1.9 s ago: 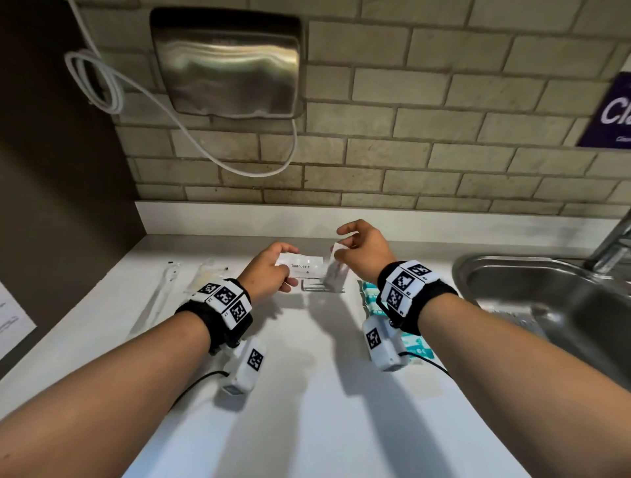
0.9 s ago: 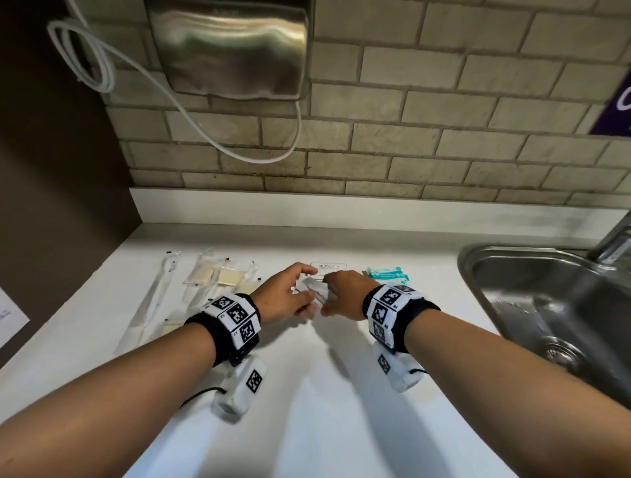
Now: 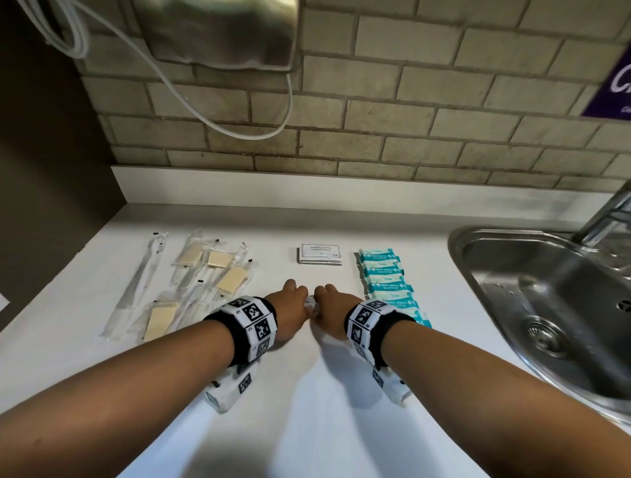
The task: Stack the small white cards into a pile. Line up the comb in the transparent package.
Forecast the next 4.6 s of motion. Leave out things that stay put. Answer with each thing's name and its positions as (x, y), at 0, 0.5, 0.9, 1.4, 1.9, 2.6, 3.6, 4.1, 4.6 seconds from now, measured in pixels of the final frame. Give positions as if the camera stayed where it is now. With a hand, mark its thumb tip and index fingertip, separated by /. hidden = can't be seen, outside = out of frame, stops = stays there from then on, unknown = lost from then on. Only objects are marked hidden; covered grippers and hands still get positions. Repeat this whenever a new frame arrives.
stack of small white cards: (311, 304) (311, 305) (307, 306) (321, 282) (321, 277) (323, 274) hidden hidden hidden
wrapped beige soap bar: (190, 254) (190, 254) (190, 254) (190, 254) (190, 254) (190, 254) (190, 254) (195, 246) (165, 235)
wrapped beige soap bar: (220, 259) (220, 259) (220, 259) (220, 259) (220, 259) (220, 259) (220, 259) (220, 267) (220, 277)
left hand: (309, 307)/(302, 299) (309, 313)/(301, 302) (292, 300)/(295, 294) (300, 274)/(309, 273) (308, 273)/(304, 284) (311, 288)/(311, 278) (191, 238)/(190, 233) (198, 257)/(178, 250) (164, 240)/(164, 234)
right hand: (317, 312)/(319, 302) (324, 315)/(319, 297) (318, 320)/(321, 302) (340, 294)/(335, 283) (333, 284)/(336, 285) (328, 286)/(333, 278) (236, 256)/(240, 248) (215, 255)/(220, 241) (229, 265)/(230, 270)

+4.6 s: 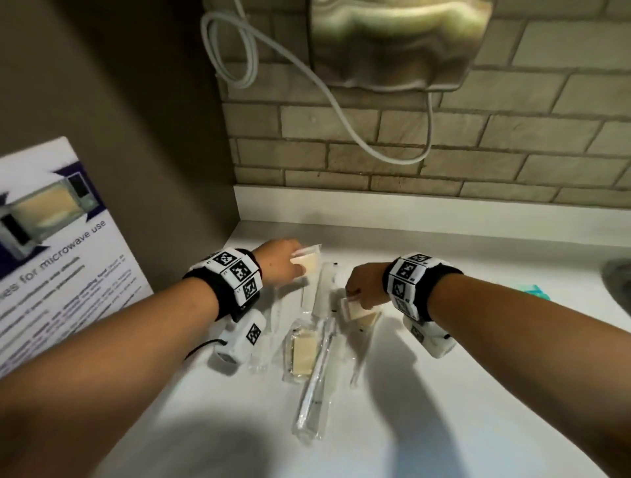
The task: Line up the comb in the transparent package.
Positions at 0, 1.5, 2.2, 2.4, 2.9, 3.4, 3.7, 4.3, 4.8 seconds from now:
wrapped beige soap bar: (306, 262) (320, 285) (314, 338) (320, 305) (458, 341) hidden hidden hidden hidden
wrapped beige soap bar: (357, 309) (365, 353) (359, 357) (358, 358) (469, 380) (499, 378) stops
left hand: (304, 267)/(299, 259) (323, 303)/(316, 266) (315, 360)/(298, 323) (328, 328)/(311, 286) (462, 350)/(460, 322) (495, 369)/(498, 363) (528, 407)/(502, 363) (495, 399)/(485, 366) (501, 395)/(491, 374)
right hand: (368, 297)/(365, 301) (386, 354)/(388, 347) (367, 357)/(356, 345) (379, 364)/(376, 353) (492, 391)/(480, 365) (523, 406)/(511, 338) (519, 400)/(506, 361) (523, 410)/(508, 378) (517, 391)/(500, 363)

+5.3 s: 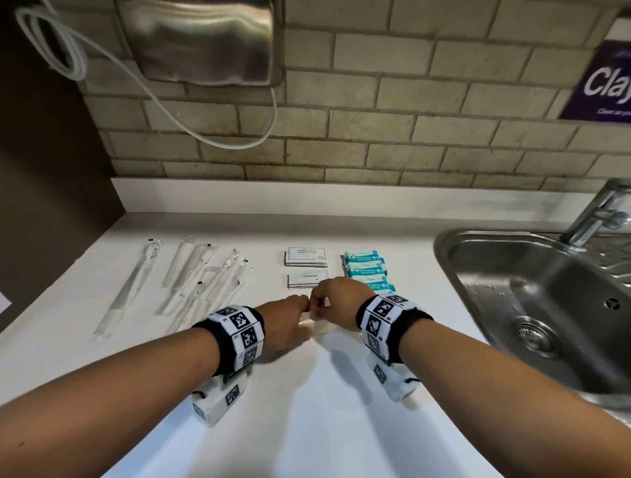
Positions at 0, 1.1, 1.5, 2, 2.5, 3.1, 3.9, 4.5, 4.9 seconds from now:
wrapped beige soap bar: (315, 323) (311, 315) (309, 307) (312, 309) (309, 308) (309, 309) hidden hidden hidden
toothbrush in clear wrapper: (188, 279) (188, 279) (188, 279) (188, 279) (188, 279) (188, 279) (188, 279) (172, 271) (165, 261)
toothbrush in clear wrapper: (234, 283) (234, 283) (234, 283) (234, 283) (234, 283) (234, 283) (234, 283) (230, 242) (222, 258)
comb in transparent package: (193, 264) (193, 264) (193, 264) (193, 264) (193, 264) (193, 264) (193, 264) (185, 264) (178, 258)
left hand: (311, 330)/(308, 315) (304, 325)/(305, 295) (302, 307)/(295, 270) (305, 302)/(298, 273) (310, 310)/(302, 286) (302, 325)/(310, 298) (195, 287)/(169, 287) (157, 289)/(151, 277) (141, 278)/(148, 247)
right hand: (314, 313)/(312, 311) (315, 328)/(318, 310) (316, 311)/(320, 295) (317, 306)/(323, 288) (312, 322)/(314, 298) (318, 329)/(315, 300) (214, 284)/(234, 295) (230, 252)/(247, 251) (207, 270)/(235, 263)

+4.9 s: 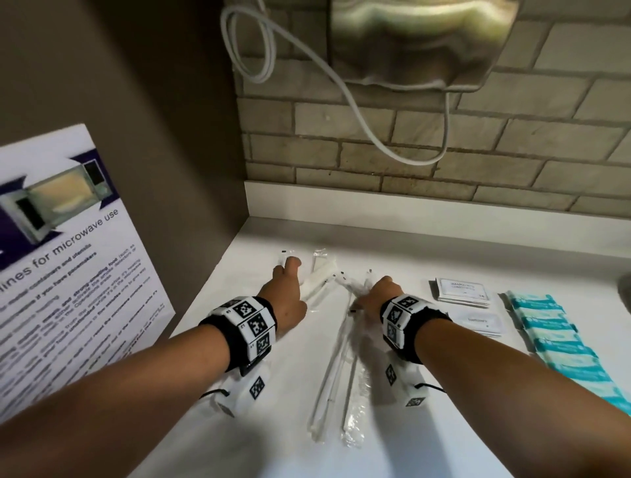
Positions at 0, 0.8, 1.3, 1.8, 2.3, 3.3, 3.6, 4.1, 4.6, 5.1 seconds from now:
toothbrush in clear wrapper: (295, 313) (295, 313) (277, 286) (277, 264) (267, 250) (362, 347) (350, 257) (336, 295) (343, 321) hidden
toothbrush in clear wrapper: (315, 283) (317, 305) (286, 289) (289, 270) (284, 257) (364, 300) (364, 291) (361, 322) (371, 327) hidden
toothbrush in clear wrapper: (333, 373) (370, 291) (366, 322) (367, 309) (322, 269) (386, 318) (386, 318) (385, 291) (388, 292) hidden
toothbrush in clear wrapper: (368, 284) (367, 254) hidden hidden hidden (416, 286) (414, 291) (418, 295) (418, 295) (422, 307)
comb in transparent package: (317, 277) (309, 287) (312, 275) stops
left hand: (296, 302)/(300, 266) (310, 328)/(296, 328) (290, 324)/(259, 305) (279, 304)/(260, 287) (276, 287)/(256, 271) (371, 324)/(351, 323) (354, 279)/(342, 281) (344, 291)/(334, 308) (354, 319)/(325, 306) (406, 346)/(405, 308)
right hand: (354, 296)/(377, 290) (353, 271)/(362, 272) (366, 345)/(380, 329) (372, 329)/(379, 326) (330, 294)/(333, 292) (420, 305)/(425, 301) (405, 306)/(425, 288) (367, 342)/(364, 318) (376, 343)/(372, 316) (437, 373)/(421, 315)

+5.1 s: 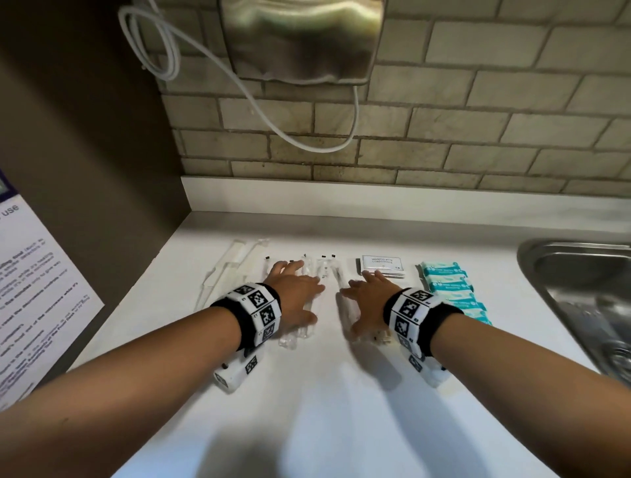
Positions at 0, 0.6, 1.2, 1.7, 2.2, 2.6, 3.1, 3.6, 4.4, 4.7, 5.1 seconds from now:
toothbrush in clear wrapper: hidden hidden hidden (268, 266) (268, 264) (264, 300) (269, 293) (272, 284) (270, 270) stops
toothbrush in clear wrapper: hidden hidden hidden (298, 299) (293, 296) (290, 281) (282, 266) (294, 262) (292, 260) (294, 271) (294, 271)
toothbrush in clear wrapper: hidden hidden hidden (312, 283) (312, 271) (309, 263) (304, 259) hidden hidden (307, 275) (307, 275)
toothbrush in clear wrapper: (340, 281) (348, 271) (349, 266) (347, 265) (336, 271) stops
left hand: (321, 315)/(325, 283) (340, 318)/(327, 299) (331, 307)/(326, 283) (310, 328)/(309, 302) (299, 313)/(297, 285) (261, 313)/(260, 297) (265, 302)/(268, 272) (269, 314)/(273, 278) (259, 295)/(263, 270) (213, 254)/(207, 257) (245, 251)/(217, 258)
right hand: (347, 336)/(340, 288) (347, 322)/(347, 285) (339, 307)/(336, 279) (333, 317)/(325, 289) (315, 307)/(308, 280) (284, 309)/(290, 292) (274, 310)/(276, 277) (276, 312)/(286, 282) (270, 303)/(275, 280) (219, 310)/(239, 311) (207, 296)/(230, 282)

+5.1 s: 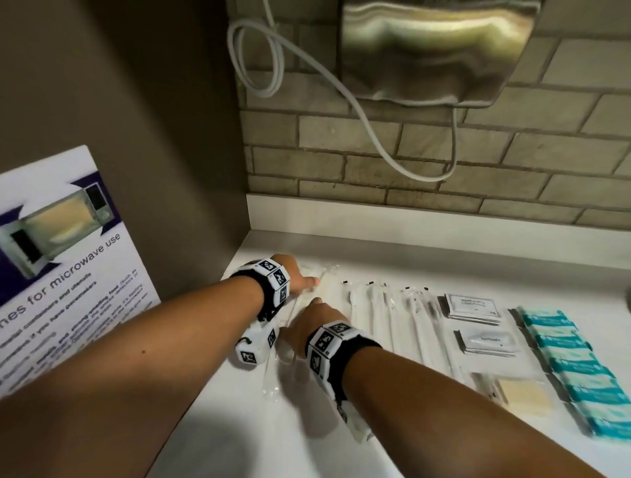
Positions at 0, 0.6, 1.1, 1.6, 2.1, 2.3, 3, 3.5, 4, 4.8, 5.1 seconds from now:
comb in transparent package: (298, 284) (292, 275) (287, 267) (260, 285) (260, 290) (260, 292) (260, 300) (260, 300) (278, 293) stops
comb in transparent package: (317, 286) (331, 283) (342, 280) (320, 282) (342, 293) (349, 297) (333, 313) (329, 318) (331, 300) (323, 308) (325, 309)
comb in transparent package: (273, 370) (273, 370) (273, 370) (273, 370) (273, 370) (274, 370) (286, 357) (293, 351) (295, 326) stops
left hand: (320, 281)/(290, 288) (319, 293)/(307, 286) (297, 268)/(285, 276) (276, 302)/(251, 277) (313, 301)/(297, 290) (319, 316)/(297, 308) (302, 366)/(276, 339) (294, 366)/(282, 351) (283, 321)/(276, 305) (269, 317)/(268, 305) (274, 321)/(274, 308)
right hand: (288, 335)/(307, 318) (319, 322)/(319, 321) (333, 315)/(341, 308) (306, 314)/(318, 297) (326, 312)/(335, 299) (334, 315)/(344, 302) (319, 334)/(329, 321) (317, 336)/(330, 312) (322, 321)/(336, 302) (312, 324)/(329, 300) (315, 322)/(329, 300)

